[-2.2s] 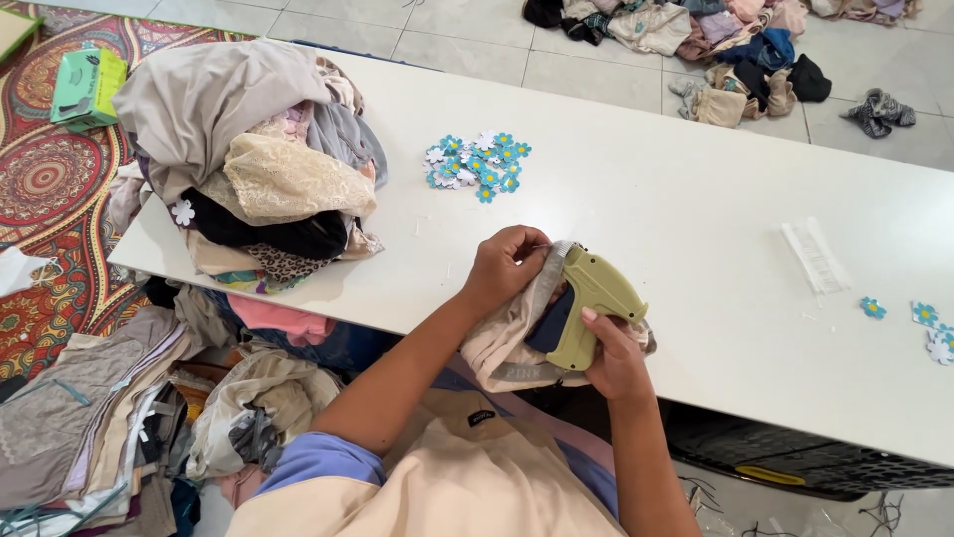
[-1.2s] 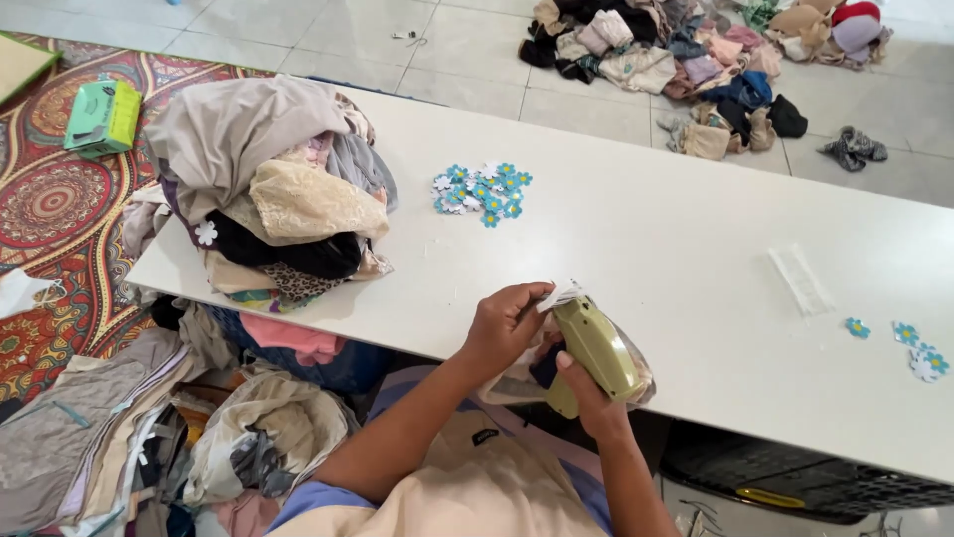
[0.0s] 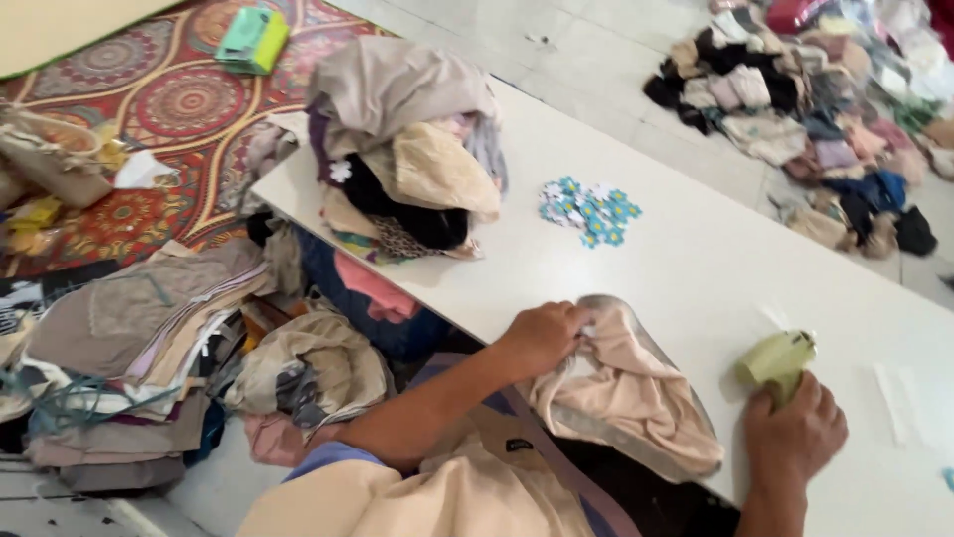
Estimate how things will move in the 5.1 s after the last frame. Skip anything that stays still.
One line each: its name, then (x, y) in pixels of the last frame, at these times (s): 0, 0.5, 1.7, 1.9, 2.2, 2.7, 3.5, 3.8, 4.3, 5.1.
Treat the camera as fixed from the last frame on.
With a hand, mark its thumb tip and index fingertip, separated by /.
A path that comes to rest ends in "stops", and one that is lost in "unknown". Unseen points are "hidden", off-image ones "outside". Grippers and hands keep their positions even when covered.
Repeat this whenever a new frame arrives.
olive green tagging gun: (777, 362) (775, 362) (706, 339) (703, 338) (694, 335) (711, 350) (711, 350) (711, 350) (727, 336) (675, 386)
pale pink underwear with grey waistband: (623, 391) (443, 112) (437, 142) stops
off-white underwear: (298, 351) hidden (295, 348) (298, 347) (285, 345) (429, 389) (598, 329) (599, 335) (602, 332) (599, 312)
left hand: (583, 337)/(589, 313) (435, 59)/(411, 27) (392, 378)/(377, 381) (384, 379)/(377, 380) (342, 327)/(347, 329) (534, 365)/(544, 368) (513, 333)/(515, 322) (502, 343)/(507, 334) (515, 333)/(523, 323) (581, 341)/(585, 337)
right hand: (769, 395)/(807, 377) (766, 395)/(805, 376) (704, 365)/(733, 341) (702, 366)/(726, 337) (696, 367)/(711, 334) (571, 399)/(586, 355) (667, 397)/(671, 396) (665, 424)/(683, 399) (724, 366)/(759, 354) (656, 417)/(643, 356)

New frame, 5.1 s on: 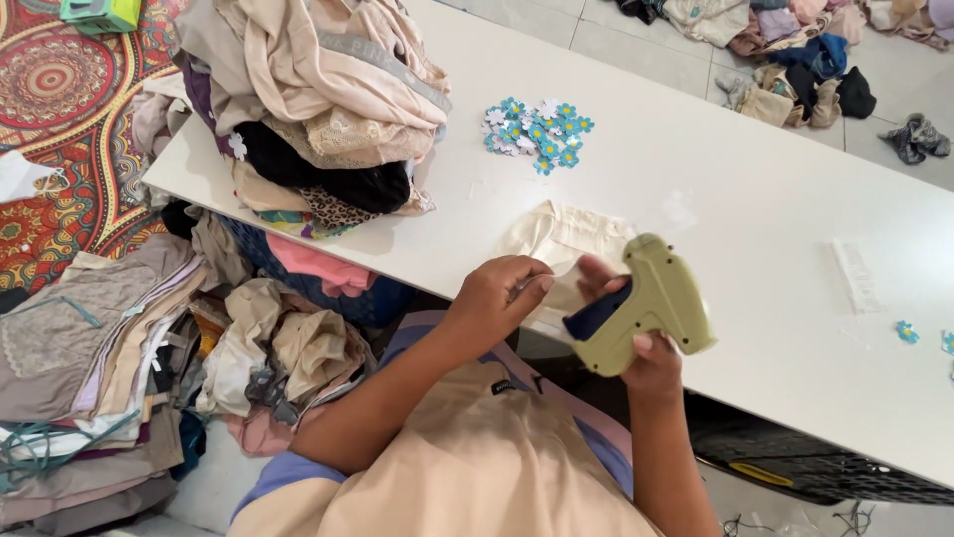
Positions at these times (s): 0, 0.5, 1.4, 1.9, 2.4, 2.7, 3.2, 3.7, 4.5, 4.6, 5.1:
olive green tagging gun: (653, 303) (677, 307) (594, 337) (591, 336) (577, 332) (593, 332) (587, 337) (592, 337) (610, 325) (615, 327) (628, 296)
off-white underwear: (566, 254) (577, 268) (601, 271) (598, 271) (597, 271) (597, 268) (598, 267) (603, 267) (603, 261) (603, 260) (591, 269)
left hand: (551, 280)/(555, 274) (531, 269)/(539, 264) (521, 264)/(532, 263) (528, 286)/(535, 266) (531, 283)/(527, 279) (537, 296)/(539, 276) (524, 294)/(531, 277) (541, 294)/(546, 283) (565, 289)/(574, 266) (576, 291)/(578, 269) (570, 292)/(585, 274)
right hand: (640, 341)/(617, 280) (638, 332)/(647, 267) (598, 369)/(549, 334) (590, 362)/(549, 335) (569, 351)/(556, 316) (579, 345)/(552, 318) (568, 350)/(543, 326) (575, 344)/(554, 322) (606, 340)/(571, 308) (606, 337)/(581, 305) (583, 308)/(631, 261)

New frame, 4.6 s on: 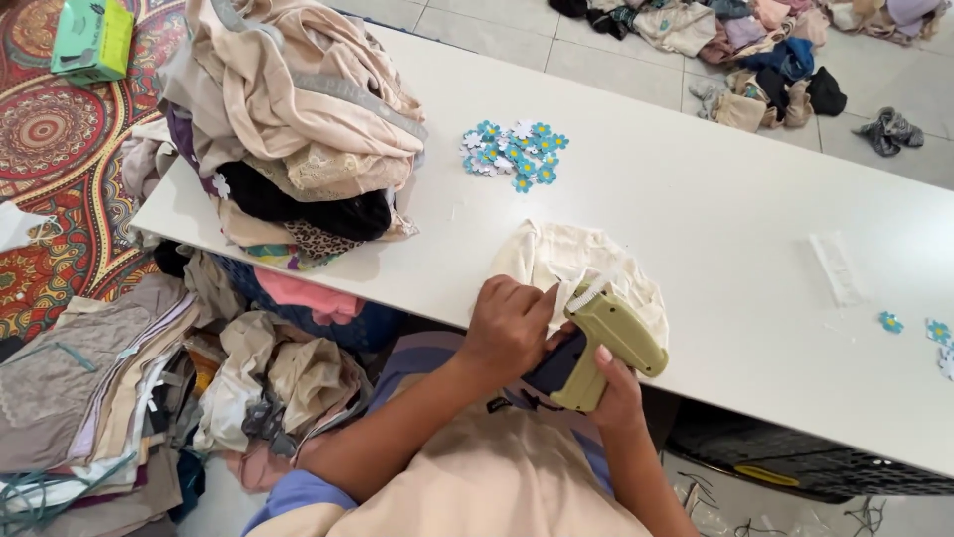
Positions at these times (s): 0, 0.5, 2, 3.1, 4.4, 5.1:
olive green tagging gun: (605, 340) (617, 309) (632, 294) (624, 254) (616, 258) (625, 262)
off-white underwear: (586, 276) (577, 285) (573, 279) (556, 265) (558, 273) (558, 278)
small blue and white flower tag: hidden hidden (549, 167) (574, 194) (577, 201) hidden
left hand: (562, 309)/(562, 287) (557, 309)/(571, 291) (537, 168)/(539, 170) (574, 202)/(569, 193) (578, 207)/(574, 199) (585, 219)/(586, 204)
right hand: (596, 352)/(570, 322) (573, 324)/(616, 274) (606, 304)/(614, 282) (625, 246)/(606, 237) (600, 264)/(597, 251) (606, 264)/(604, 247)

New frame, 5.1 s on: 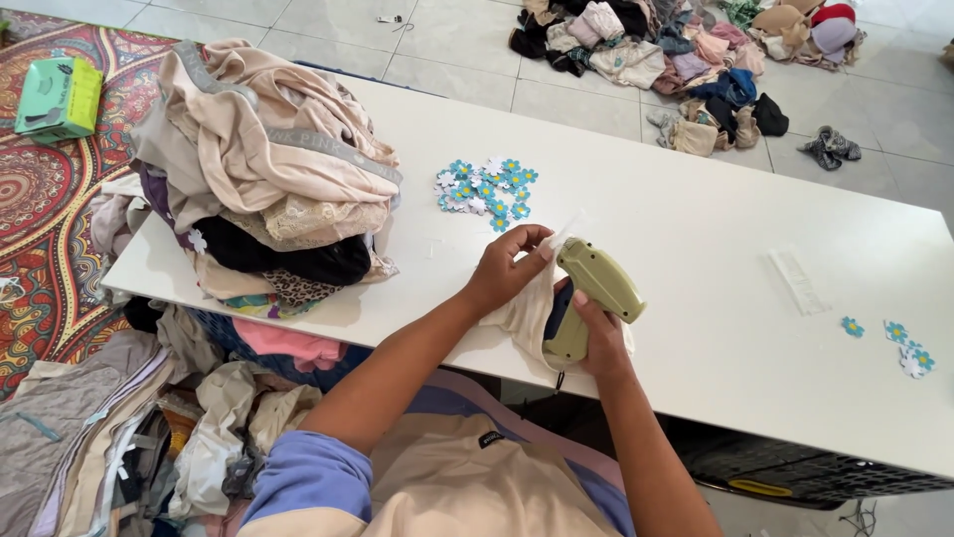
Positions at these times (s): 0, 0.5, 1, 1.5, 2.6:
olive green tagging gun: (593, 289) (590, 291) (590, 294) (589, 296) (614, 310)
left hand: (551, 251)/(551, 237) (563, 271)/(548, 237) (546, 251)/(547, 241) (547, 254)/(548, 245) (527, 241)/(528, 233)
right hand: (575, 292)/(573, 276) (574, 294)/(570, 281) (566, 298)/(564, 286) (563, 292)/(562, 289) (603, 317)/(581, 306)

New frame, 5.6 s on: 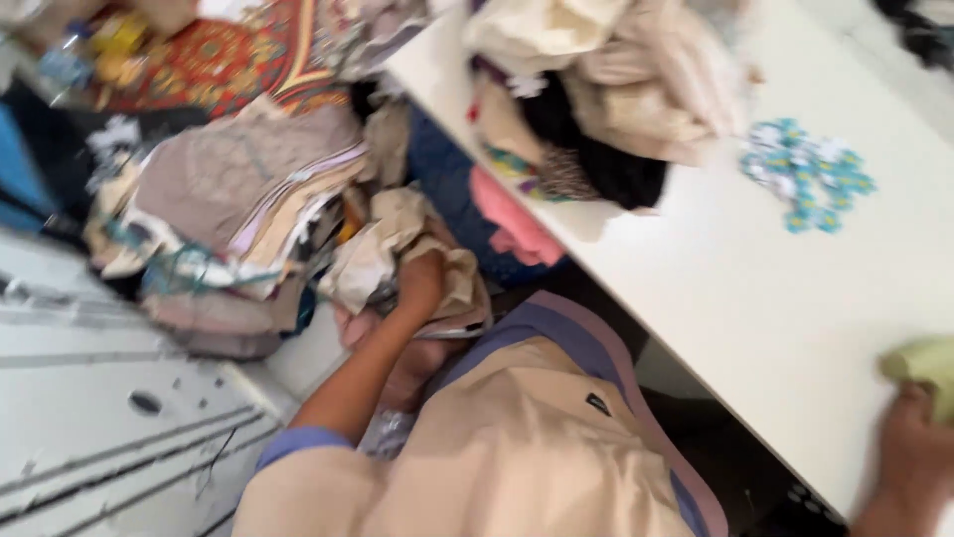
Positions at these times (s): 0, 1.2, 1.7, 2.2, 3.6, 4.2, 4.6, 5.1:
olive green tagging gun: (924, 370) outside outside outside outside outside outside outside
cream beige underwear: (440, 268) outside outside (893, 371) (809, 313) (947, 379) (830, 360) (851, 356)
left hand: (440, 266)/(440, 264) (883, 393)/(865, 389) outside (732, 367)/(743, 357) (770, 412)/(803, 396) (913, 309)/(922, 296) (816, 272)/(797, 264) (796, 281)/(781, 270)
right hand: (916, 383)/outside (867, 505)/(875, 517) outside (884, 455)/(884, 432) (809, 413)/(867, 391) outside (909, 440)/(927, 438) (898, 374)/outside

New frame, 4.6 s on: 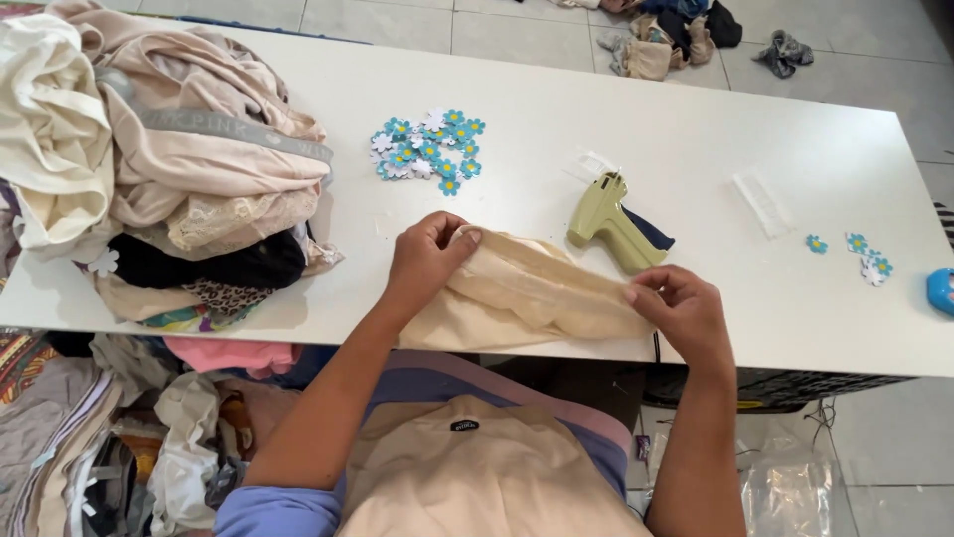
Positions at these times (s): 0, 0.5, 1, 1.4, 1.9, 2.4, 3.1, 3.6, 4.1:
olive green tagging gun: (611, 221) (598, 209) (562, 179) (566, 180) (605, 191) (618, 206) (615, 304) (612, 347) (591, 358)
cream beige underwear: (522, 295) (521, 294) (512, 288) (523, 300) (528, 296) (535, 298) (521, 301) (522, 309) (513, 313)
left hand: (477, 237)/(469, 237) (476, 250)/(471, 245) (481, 261)/(475, 264) (483, 287)/(480, 273) (474, 279)/(469, 265) (486, 266)/(479, 257) (512, 267)/(519, 261) (498, 282)/(505, 272) (489, 284)/(495, 272)
right hand: (626, 295)/(636, 283) (606, 246)/(637, 216) (607, 239)/(632, 208) (601, 239)/(627, 209) (604, 237)/(631, 207) (600, 241)/(635, 211) (607, 328)/(561, 302) (603, 348)/(559, 322) (593, 350)/(545, 326)

